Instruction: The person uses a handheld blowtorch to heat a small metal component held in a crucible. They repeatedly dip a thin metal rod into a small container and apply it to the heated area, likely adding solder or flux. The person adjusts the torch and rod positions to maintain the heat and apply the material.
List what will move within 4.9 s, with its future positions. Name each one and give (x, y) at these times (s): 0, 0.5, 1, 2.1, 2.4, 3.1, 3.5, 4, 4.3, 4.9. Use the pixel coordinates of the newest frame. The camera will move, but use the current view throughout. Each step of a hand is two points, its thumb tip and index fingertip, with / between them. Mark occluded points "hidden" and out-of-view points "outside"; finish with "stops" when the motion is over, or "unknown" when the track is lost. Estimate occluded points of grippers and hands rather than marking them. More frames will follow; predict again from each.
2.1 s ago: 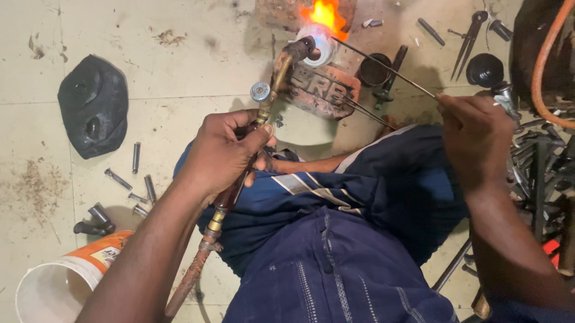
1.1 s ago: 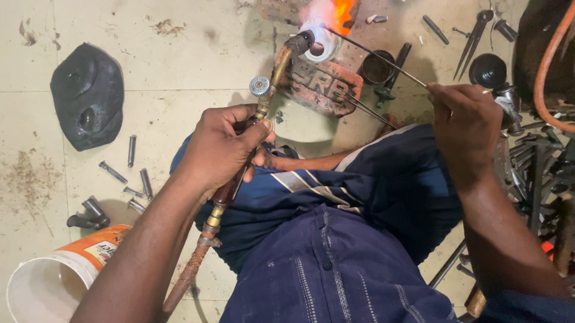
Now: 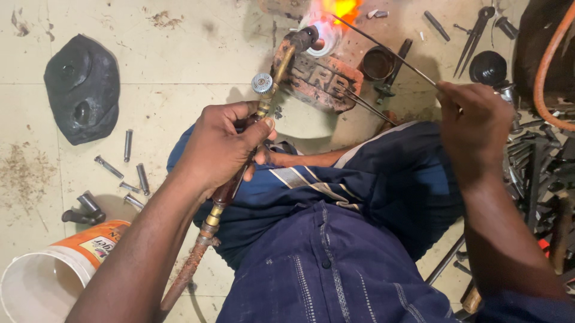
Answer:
brass gas blowtorch: (262, 110) (266, 112) (266, 113) (256, 99) (259, 97) (263, 96) (263, 97) (261, 99) (257, 100) (253, 100)
long thin metal rod: (427, 78) (430, 86) (429, 77) (460, 53) (448, 59) (441, 70) (439, 71) (436, 69) (436, 66) (427, 66)
left hand: (272, 122)/(274, 135) (277, 123)/(278, 136) (275, 125)/(278, 135) (263, 114)/(266, 129) (267, 110)/(268, 125) (270, 111)/(271, 124) (270, 111)/(271, 124) (269, 113)/(271, 127) (266, 113)/(267, 128) (261, 115)/(265, 128)
right hand: (445, 92)/(440, 88) (444, 102)/(441, 93) (446, 91)/(443, 88) (461, 78)/(451, 79) (451, 85)/(442, 81) (443, 92)/(439, 90) (441, 93)/(438, 92) (438, 89)/(437, 89) (440, 90)/(438, 86) (436, 87)/(432, 82)

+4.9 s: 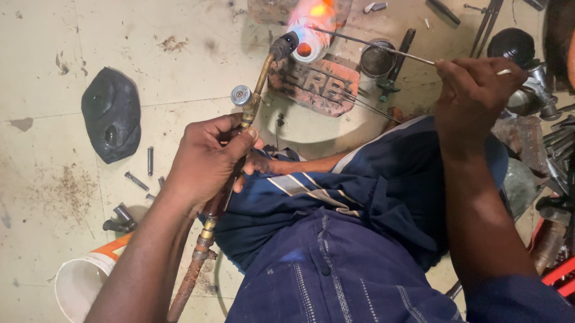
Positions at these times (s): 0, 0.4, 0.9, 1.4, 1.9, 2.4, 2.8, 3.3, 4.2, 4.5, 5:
brass gas blowtorch: (246, 120) (246, 120) (266, 136) (265, 136) (257, 127) (256, 124) (251, 127) (254, 130) (244, 131) (240, 130) (239, 129)
long thin metal rod: (427, 61) (425, 60) (296, 80) (278, 89) (371, 95) (450, 90) (396, 138) (360, 153) stops
long metal tweezers: (373, 109) (373, 109) (373, 109) (373, 109) (373, 109) (373, 109) (373, 109) (367, 109) (386, 77) (393, 66) (391, 63)
left hand: (255, 133)/(261, 144) (254, 133)/(259, 145) (274, 150)/(282, 148) (275, 149)/(277, 154) (267, 138)/(271, 151) (267, 138)/(268, 151) (261, 139)/(265, 151) (263, 142)/(267, 155) (254, 142)/(260, 151) (249, 142)/(254, 142) (250, 143)/(254, 149)
right hand: (448, 78)/(443, 73) (446, 72)/(441, 69) (284, 129)/(288, 98) (266, 127)/(266, 102) (366, 96)/(362, 76) (471, 100)/(476, 98) (410, 154)/(407, 147) (378, 114)/(380, 104) (423, 49)/(422, 58) (408, 52)/(407, 57) (407, 46)/(404, 51)

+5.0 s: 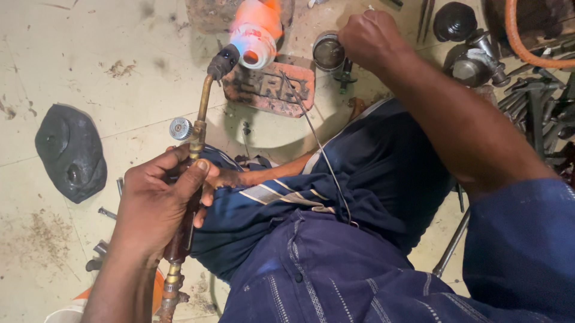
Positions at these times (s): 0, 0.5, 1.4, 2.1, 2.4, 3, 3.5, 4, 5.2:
brass gas blowtorch: (194, 152) (193, 152) (183, 151) (181, 153) (183, 152) (179, 149) (178, 153) (186, 153) (201, 151)
long metal tweezers: (345, 56) (342, 49) (342, 51) (340, 53) (346, 45) (301, 38) (297, 46) stops
left hand: (207, 163)/(215, 167) (206, 163)/(214, 168) (196, 160)/(203, 157) (194, 163)/(203, 165) (196, 162)/(204, 168) (192, 161)/(202, 170) (192, 163)/(201, 173) (198, 164)/(207, 170) (214, 160)/(223, 170)
right hand: (357, 37)/(356, 42) (352, 40)/(351, 43) (353, 48)/(356, 52) (351, 54)/(353, 56) (362, 41)/(357, 41) (316, 46)/(318, 48) (312, 51)/(313, 55) (311, 51)/(309, 49) (312, 54)/(308, 47)

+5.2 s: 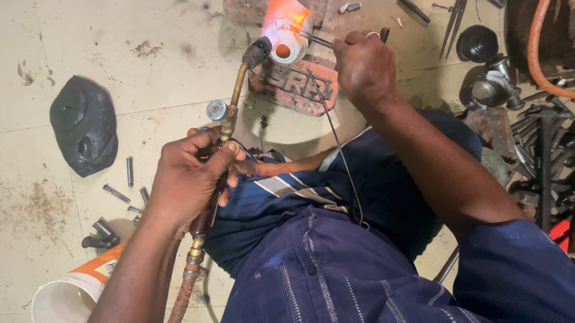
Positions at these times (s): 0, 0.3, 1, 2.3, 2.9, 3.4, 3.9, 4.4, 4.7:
brass gas blowtorch: (225, 134) (224, 134) (223, 135) (258, 146) (255, 139) (250, 138) (245, 135) (240, 136) (236, 136)
long thin metal rod: (340, 149) (340, 149) (340, 149) (340, 149) (340, 149) (351, 152) (425, 116) (410, 41) (409, 48)
long metal tweezers: (328, 44) (328, 44) (333, 42) (414, 89) stops
left hand: (236, 145)/(242, 156) (235, 145)/(242, 155) (232, 146)/(239, 157) (269, 158)/(278, 154) (267, 150)/(270, 152) (260, 150)/(265, 155) (256, 148)/(260, 158) (251, 150)/(257, 160) (247, 148)/(253, 158)
right hand: (340, 55)/(336, 48) (339, 53)/(335, 49) (341, 55)/(344, 54) (258, 141)/(258, 105) (331, 129)/(336, 102) (346, 145)/(345, 125) (433, 123)/(432, 110) (431, 43)/(423, 40) (429, 57)/(420, 54)

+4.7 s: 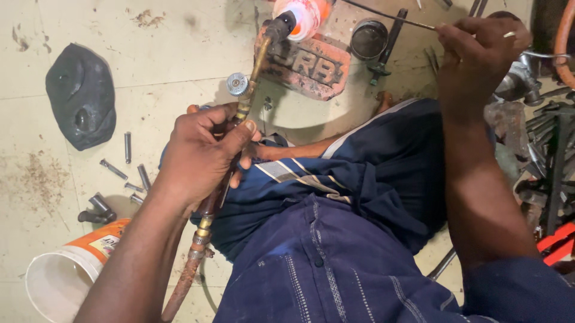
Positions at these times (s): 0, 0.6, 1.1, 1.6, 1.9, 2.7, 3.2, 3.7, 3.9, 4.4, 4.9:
brass gas blowtorch: (242, 111) (244, 110) (259, 118) (257, 114) (251, 111) (248, 112) (245, 112) stops
long thin metal rod: (436, 29) (437, 23) (298, 60) (291, 52) (413, 51) (441, 33) (432, 34) (427, 33) (427, 32) (424, 32) (422, 30)
left hand: (252, 125)/(258, 136) (255, 125)/(259, 136) (267, 135)/(273, 137) (265, 131)/(274, 132) (261, 126)/(266, 136) (260, 126)/(264, 138) (257, 126)/(263, 135) (255, 127)/(259, 140) stops
right hand: (451, 42)/(442, 38) (450, 31)/(440, 24) (261, 107)/(270, 64) (269, 98)/(264, 63) (424, 65)/(415, 52) (452, 34)/(444, 37) (441, 35)/(435, 35) (437, 35)/(430, 34) (440, 34)/(432, 34) (436, 34)/(427, 32) (437, 29)/(427, 31)

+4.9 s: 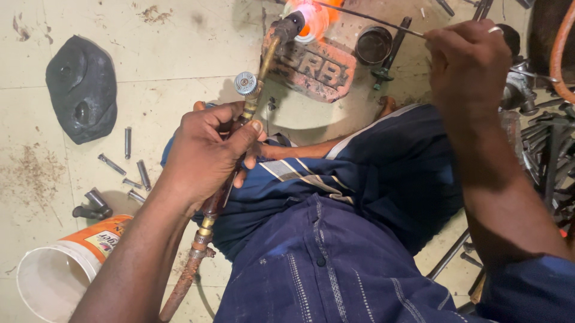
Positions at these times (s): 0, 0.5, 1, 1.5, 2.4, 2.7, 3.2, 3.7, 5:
long thin metal rod: (430, 38) (430, 38) (427, 32) (431, 30) (428, 51) stops
right hand: (438, 39)/(428, 41) (442, 41)/(429, 40) (437, 33)/(426, 33) (437, 30)/(427, 32) (440, 53)/(438, 56) (438, 57)/(437, 58) (436, 56)/(436, 56) (436, 54)/(434, 51) (437, 51)/(437, 51)

